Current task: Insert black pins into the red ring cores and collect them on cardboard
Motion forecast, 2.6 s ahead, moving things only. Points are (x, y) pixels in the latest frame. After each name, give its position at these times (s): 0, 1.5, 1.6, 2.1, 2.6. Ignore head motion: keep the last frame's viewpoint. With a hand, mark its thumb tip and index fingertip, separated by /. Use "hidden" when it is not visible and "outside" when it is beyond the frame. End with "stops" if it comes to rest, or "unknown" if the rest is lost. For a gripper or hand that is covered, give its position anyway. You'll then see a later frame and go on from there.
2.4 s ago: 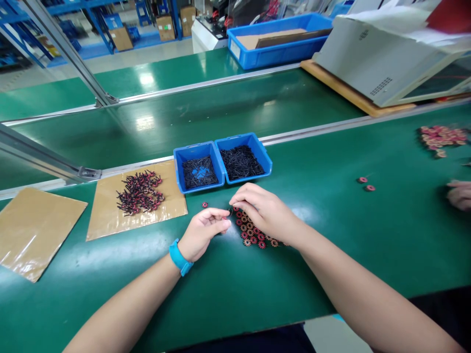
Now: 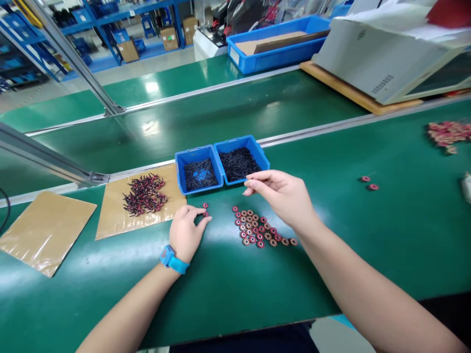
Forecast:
left hand: (209, 217)/(206, 213) (229, 223)/(227, 217) (229, 224)/(227, 217) (227, 223)/(226, 217) (222, 217)/(223, 212)
right hand: (247, 182)/(246, 181) (228, 204)/(227, 204) (228, 204)/(228, 204) (229, 207)/(226, 208) (226, 209)/(220, 214)

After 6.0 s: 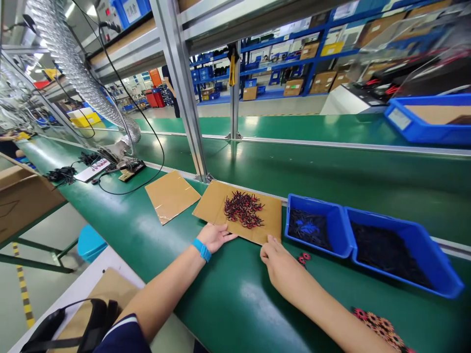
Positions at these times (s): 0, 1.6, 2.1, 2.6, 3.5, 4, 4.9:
cardboard sheet with pile of pinned cores: (240, 212) (254, 160) stops
empty taped cardboard sheet: (172, 195) (172, 195) (172, 194) (239, 209) (252, 209) stops
red ring core: hidden hidden hidden hidden (355, 311) (353, 299) (353, 300)
left hand: (229, 226)/(226, 212) (243, 161)/(244, 162) (187, 203)/(187, 201) (266, 238)/(265, 223) (367, 321)/(374, 316) (365, 305)/(356, 295) (362, 298)/(359, 293)

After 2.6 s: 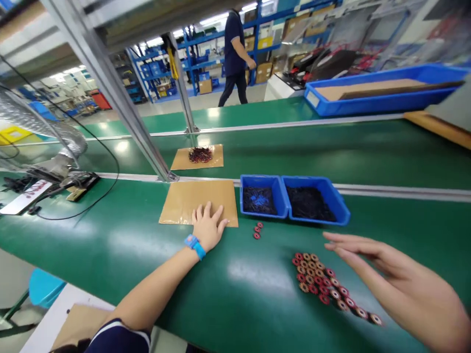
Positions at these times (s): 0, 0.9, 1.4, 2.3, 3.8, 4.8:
red ring core: hidden (296, 261) (291, 252) (290, 253) (287, 245) (262, 234)
left hand: (227, 222)/(224, 209) (303, 265)/(307, 259) (295, 255)/(292, 248) (293, 250)/(293, 246) (290, 245)/(291, 239) (280, 261)/(271, 257)

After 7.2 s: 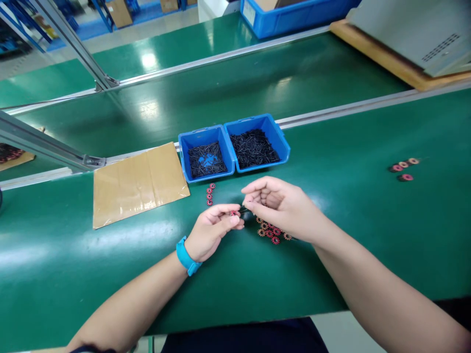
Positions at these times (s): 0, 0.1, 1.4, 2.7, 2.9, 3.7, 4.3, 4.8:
small bunch of black pins: (244, 207) (244, 207) (252, 187) (256, 195) (254, 197) (255, 195) (250, 204) (249, 203)
left hand: (239, 220)/(238, 209) (240, 221)/(239, 210) (240, 222)/(240, 210) (243, 212)/(244, 201) (243, 212)/(245, 205) (240, 208)/(243, 205) (244, 212)/(245, 204) (244, 212)/(244, 206)
right hand: (246, 205)/(245, 196) (246, 207)/(244, 197) (259, 189)/(253, 189) (257, 198)/(256, 191) (256, 198)/(255, 190) (258, 196)/(257, 188) (252, 202)/(252, 193) (251, 201)/(252, 193)

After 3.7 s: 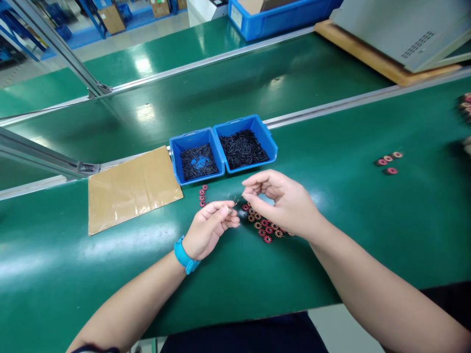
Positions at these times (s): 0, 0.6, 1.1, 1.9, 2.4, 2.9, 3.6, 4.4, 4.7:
red ring core: (230, 210) (235, 211) (235, 211) (235, 209) (227, 206) (221, 226) (205, 206) stops
red ring core: hidden hidden hidden hidden hidden hidden (253, 220) (233, 224) (227, 223)
small bunch of black pins: (243, 195) (238, 204) (237, 203) (235, 201) (246, 189) (257, 174) (257, 176) (236, 206) (235, 204)
left hand: (229, 208)/(233, 205) (233, 212)/(235, 204) (233, 212)/(233, 206) (233, 211)/(236, 205) (225, 205)/(231, 198) (224, 229)/(224, 223) (250, 227)/(246, 219) (235, 227)/(231, 217) (228, 222)/(228, 214)
right hand: (246, 196)/(245, 188) (240, 202)/(240, 193) (239, 201)/(240, 193) (240, 203)/(235, 199) (237, 207)/(226, 208) (265, 178)/(264, 176) (264, 176)/(260, 175) (246, 205)/(237, 208) (246, 205)/(234, 207)

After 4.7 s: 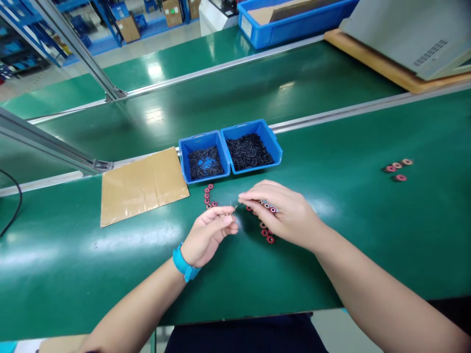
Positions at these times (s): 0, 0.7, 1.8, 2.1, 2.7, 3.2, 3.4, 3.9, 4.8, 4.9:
red ring core: (231, 218) (231, 217) (232, 215) (232, 214) (234, 216) (208, 209) (208, 203) stops
red ring core: hidden hidden hidden hidden hidden hidden hidden (265, 231) (239, 209) (238, 206)
small bunch of black pins: (239, 201) (236, 203) (234, 206) (234, 206) (262, 184) (264, 174) (265, 172) (268, 170) (249, 190) (249, 190)
left hand: (232, 219)/(232, 211) (230, 217)/(232, 213) (231, 216)/(232, 209) (231, 214)/(233, 206) (234, 224)/(235, 213) (213, 214)/(198, 212) (215, 212)/(198, 213) (269, 239)/(267, 227) (238, 210)/(239, 202) (235, 208)/(236, 201)
right hand: (250, 202)/(238, 204) (245, 203)/(235, 203) (236, 208)/(236, 209) (239, 206)/(236, 212) (261, 181)/(266, 177) (265, 173)/(269, 169) (267, 170)/(272, 166) (272, 166)/(273, 167) (248, 188)/(250, 188) (248, 191)/(248, 187)

